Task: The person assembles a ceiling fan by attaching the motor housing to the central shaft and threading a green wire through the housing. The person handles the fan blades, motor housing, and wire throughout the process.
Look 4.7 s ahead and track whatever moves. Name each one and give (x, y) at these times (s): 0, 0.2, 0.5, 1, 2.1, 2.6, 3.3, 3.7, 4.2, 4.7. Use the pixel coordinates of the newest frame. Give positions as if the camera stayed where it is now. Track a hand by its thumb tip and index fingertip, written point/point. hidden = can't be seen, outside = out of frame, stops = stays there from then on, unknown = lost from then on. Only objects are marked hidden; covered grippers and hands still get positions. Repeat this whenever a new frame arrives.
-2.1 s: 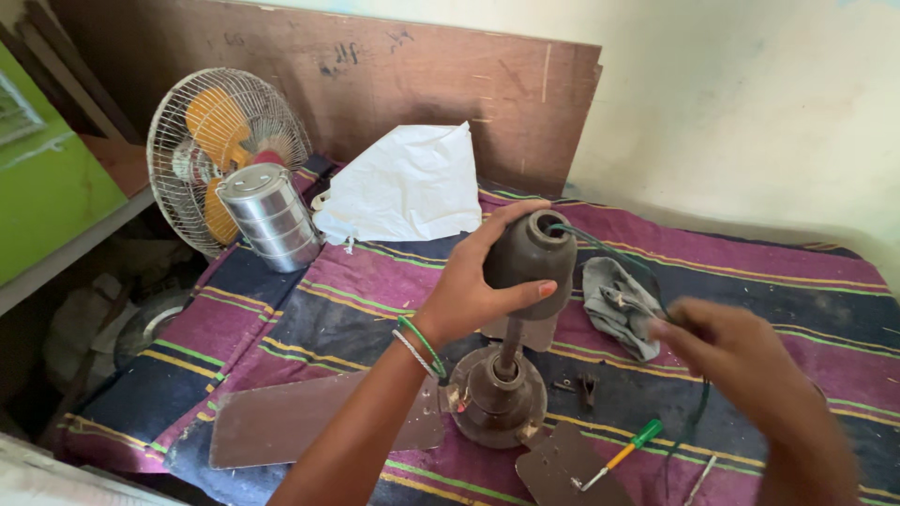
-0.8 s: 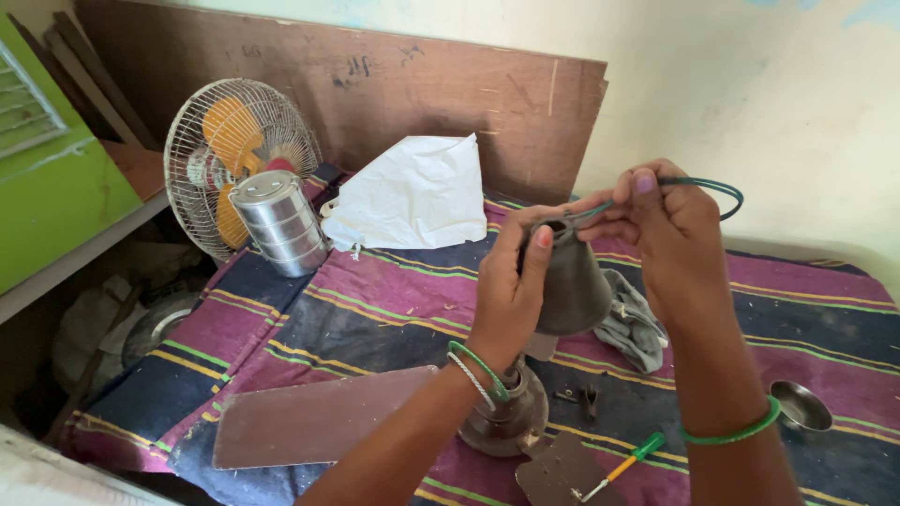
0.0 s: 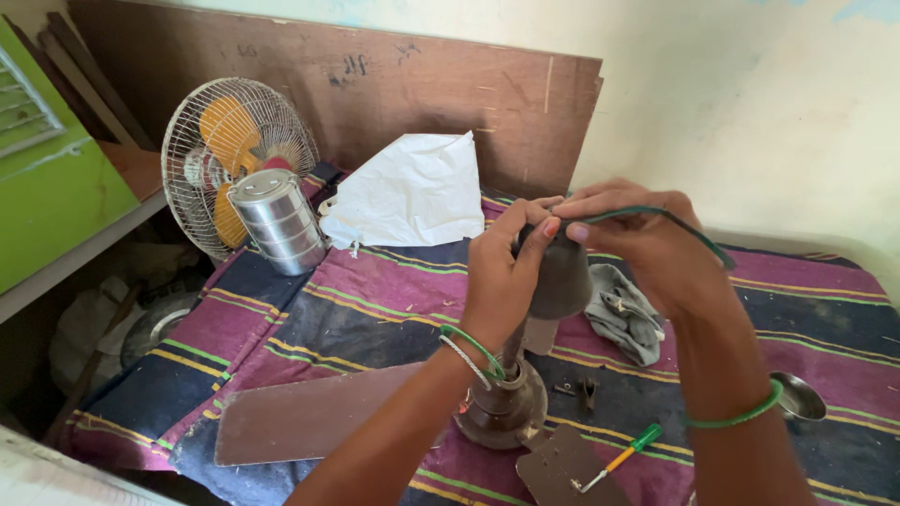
dark bell-shaped fan housing cover: (560, 274) (559, 263) (548, 255) (543, 251) (545, 258) (544, 255) (538, 252) stops
green wire: (654, 212) (657, 184) (657, 137) (624, 125) (571, 143) (566, 145) (568, 145) (571, 152) (559, 149) (551, 153)
left hand: (557, 218)/(555, 222) (589, 251)/(543, 203) (589, 276)/(535, 213) (574, 272)/(538, 202) (574, 280)/(537, 207) (570, 279)/(531, 204) stops
right hand: (576, 229)/(568, 209) (577, 205)/(571, 205) (578, 192)/(571, 200) (570, 191)/(568, 204) (564, 207)/(554, 218) (558, 221)/(571, 228) (561, 229)/(583, 230) (564, 227)/(580, 236) (554, 229)/(575, 226) (554, 224)/(567, 224)

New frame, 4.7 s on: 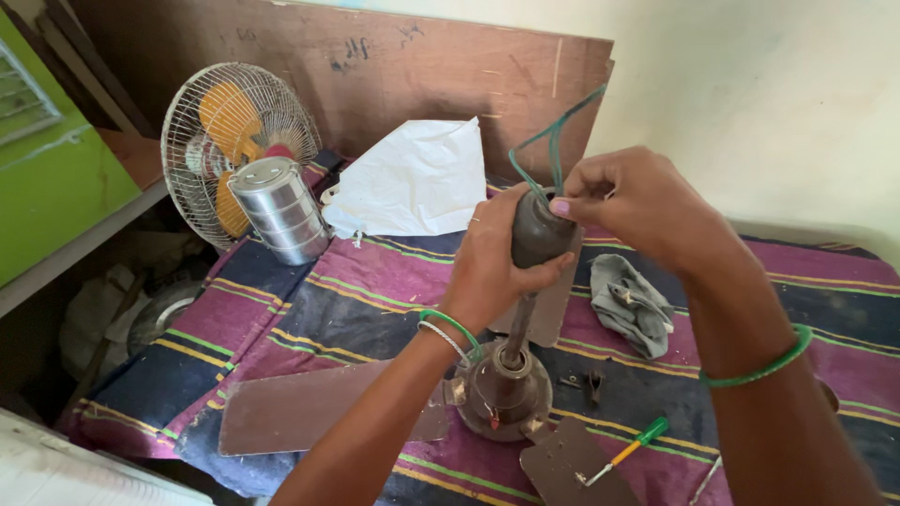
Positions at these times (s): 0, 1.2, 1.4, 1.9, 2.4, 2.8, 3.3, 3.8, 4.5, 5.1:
dark bell-shaped fan housing cover: (541, 233) (546, 236) (539, 234) (541, 238) (539, 235) (537, 232) (549, 236) (543, 260) (541, 275) (538, 270)
green wire: (555, 134) (537, 130) (527, 132) (538, 129) (545, 130) (558, 131) (571, 140) (604, 185) (605, 185) (601, 199)
left hand: (568, 261)/(529, 185) (573, 264)/(534, 192) (569, 256)/(527, 188) (535, 248)/(523, 222) (533, 239)/(524, 229) (530, 229)/(521, 222) (531, 234)/(522, 222) (524, 248)/(514, 238) (523, 255)/(519, 233) (515, 244)/(511, 238)
right hand: (558, 208)/(571, 208) (561, 210)/(571, 203) (555, 209)/(563, 204) (548, 215)/(561, 217) (544, 214)/(558, 218) (542, 211)/(551, 201) (544, 206)/(545, 188) (530, 275)/(528, 215) (529, 275)/(519, 222) (526, 272)/(521, 220)

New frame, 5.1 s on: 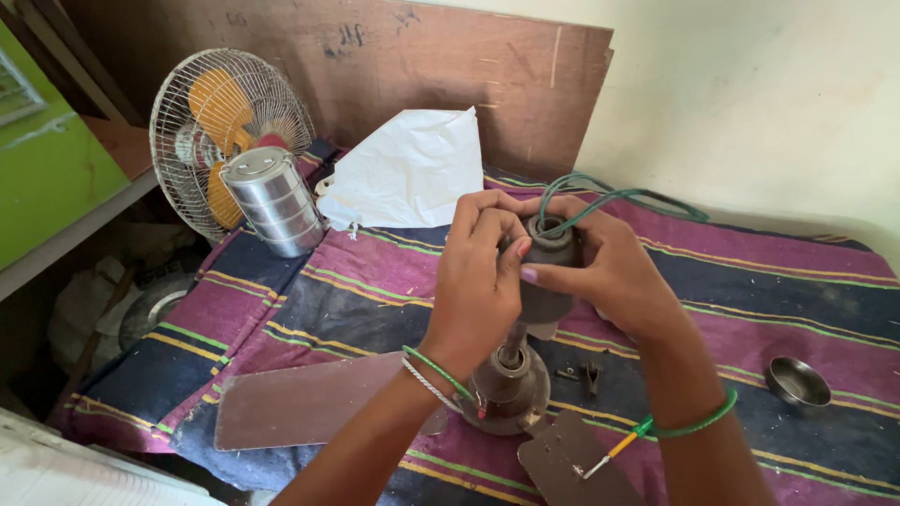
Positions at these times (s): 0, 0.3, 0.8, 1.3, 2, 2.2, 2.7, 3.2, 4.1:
dark bell-shaped fan housing cover: (546, 267) (542, 268) (545, 261) (532, 256) (531, 259) (528, 264) (534, 259) (543, 270) (531, 263)
green wire: (612, 195) (609, 212) (557, 195) (560, 193) (557, 190) (560, 191) (570, 185) (569, 218) (563, 203)
left hand: (523, 241)/(519, 234) (522, 234)/(520, 224) (530, 224)/(522, 213) (561, 278)/(530, 208) (533, 246)/(523, 205) (531, 238)/(521, 211) (529, 222)/(524, 210) (530, 212)/(523, 212) (524, 219)/(518, 215)
right hand: (534, 270)/(528, 216) (576, 240)/(590, 251) (573, 223)/(562, 213) (577, 223)/(553, 213) (564, 219)/(559, 211) (568, 219)/(560, 212) (565, 220)/(555, 207) (542, 243)/(538, 203) (547, 240)/(558, 206)

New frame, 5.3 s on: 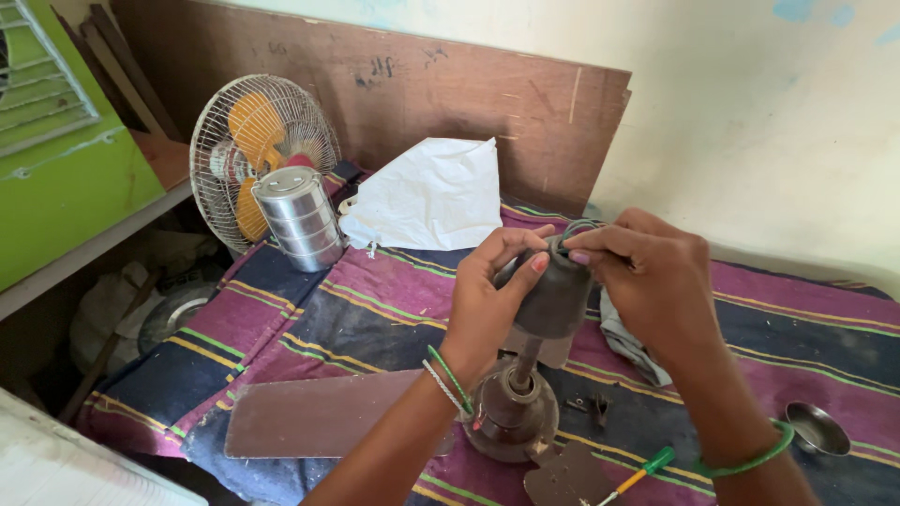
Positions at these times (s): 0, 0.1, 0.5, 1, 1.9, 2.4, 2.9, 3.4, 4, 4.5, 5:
dark bell-shaped fan housing cover: (554, 291) (556, 293) (555, 292) (553, 293) (553, 305) (558, 302) (553, 309) (557, 307) (556, 307) (564, 302) (544, 288)
green wire: (579, 226) (580, 227) (579, 225) (566, 229) (547, 253) (566, 224) (559, 226) (556, 227) (564, 252) (593, 255) (540, 243)
left hand: (547, 261)/(544, 249) (547, 260)/(546, 248) (549, 256)/(543, 254) (534, 245)/(531, 248) (518, 250)/(513, 264) (526, 255)/(527, 255) (506, 237)/(507, 254) (516, 249)/(522, 250) (499, 245)/(507, 252) (509, 261)/(549, 267) (472, 262)/(497, 240)
right hand: (583, 254)/(576, 235) (584, 256)/(575, 237) (578, 255)/(569, 238) (574, 252)/(568, 237) (568, 246)/(559, 237) (576, 260)/(565, 240) (563, 267)/(550, 246) (566, 264)/(554, 240) (565, 264)/(558, 244) (572, 257)/(561, 242) (577, 277)/(563, 243)

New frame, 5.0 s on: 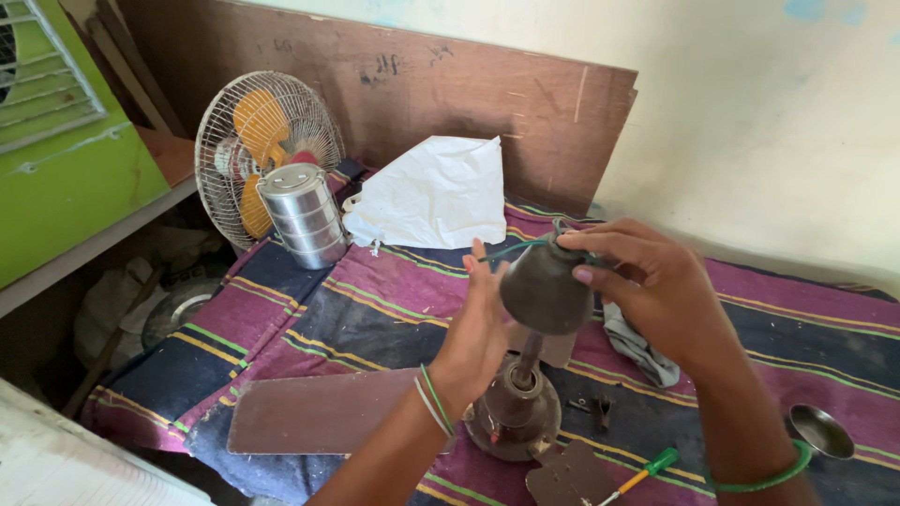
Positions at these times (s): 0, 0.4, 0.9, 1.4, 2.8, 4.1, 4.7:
dark bell-shaped fan housing cover: (546, 287) (545, 286) (558, 292) (554, 296) (560, 288) (560, 295) (554, 263)
green wire: (541, 242) (552, 244) (578, 187) (614, 213) (567, 232) (541, 253) (576, 208)
left hand: (474, 261)/(499, 239) (531, 246)/(546, 227) (539, 252)/(553, 232) (533, 274)/(546, 248) (540, 258)/(539, 239) (581, 319)/(557, 240) (581, 305)/(560, 228)
right hand: (578, 276)/(564, 241) (583, 276)/(584, 225) (654, 203)/(621, 185) (670, 250)/(660, 228) (583, 261)/(572, 239) (568, 251)/(556, 239) (591, 239)/(592, 227)

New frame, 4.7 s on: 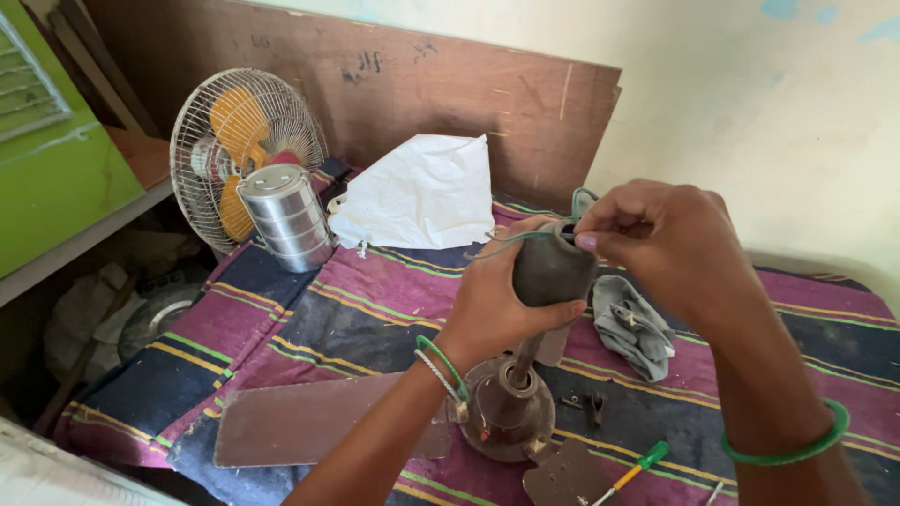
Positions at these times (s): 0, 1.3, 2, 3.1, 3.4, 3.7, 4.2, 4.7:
dark bell-shaped fan housing cover: (553, 267) (567, 275) (559, 294) (561, 294) (558, 295) (556, 302) (559, 299) (561, 289)
green wire: (575, 211) (569, 217) (556, 244) (550, 249) (556, 250) (560, 250) (569, 238) (571, 243)
left hand: (582, 311)/(558, 231) (591, 310)/(556, 225) (546, 269)/(541, 236) (534, 235)/(531, 237) (535, 228)/(530, 246) (539, 226)/(532, 241) (545, 242)/(544, 242) (599, 318)/(561, 240)
right hand: (591, 243)/(592, 230) (588, 244)/(583, 231) (560, 268)/(557, 220) (534, 295)/(564, 235) (532, 295)/(563, 235) (537, 294)/(563, 235) (581, 291)/(591, 237) (585, 282)/(588, 259)

